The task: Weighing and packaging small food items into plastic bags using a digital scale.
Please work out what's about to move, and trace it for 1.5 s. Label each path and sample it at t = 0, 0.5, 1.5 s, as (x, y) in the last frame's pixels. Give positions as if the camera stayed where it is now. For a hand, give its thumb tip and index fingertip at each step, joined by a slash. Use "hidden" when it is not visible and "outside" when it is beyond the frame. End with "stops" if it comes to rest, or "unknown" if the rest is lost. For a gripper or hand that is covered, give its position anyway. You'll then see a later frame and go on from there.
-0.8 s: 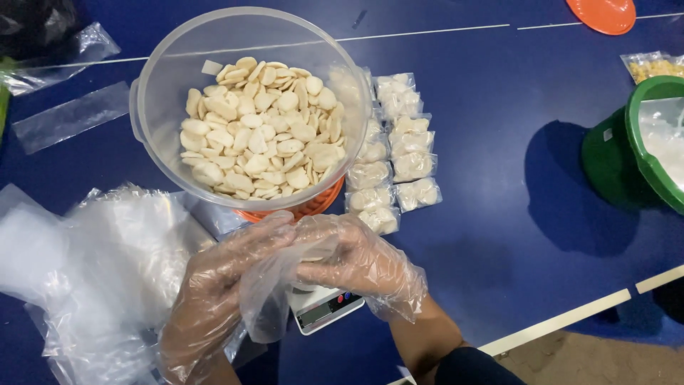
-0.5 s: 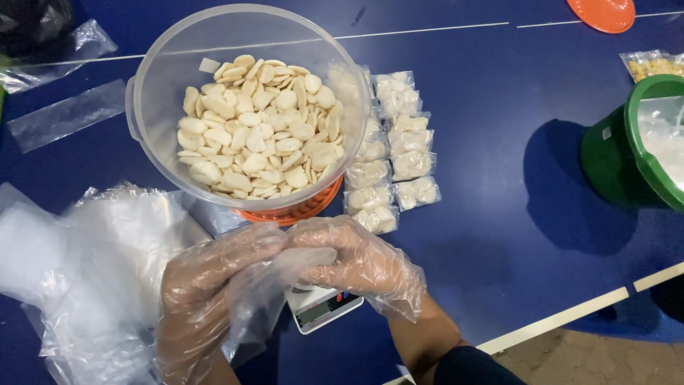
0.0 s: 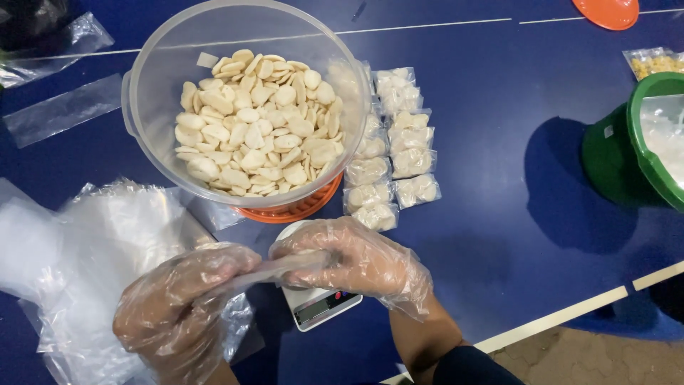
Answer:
clear plastic bag with pale chips: (280, 269) (320, 220) (272, 261)
left hand: (241, 364)/(247, 345) (211, 313)/(162, 240) (222, 256)/(207, 231)
right hand: (284, 282)/(273, 259) (299, 251)/(291, 213) (247, 299)/(252, 246)

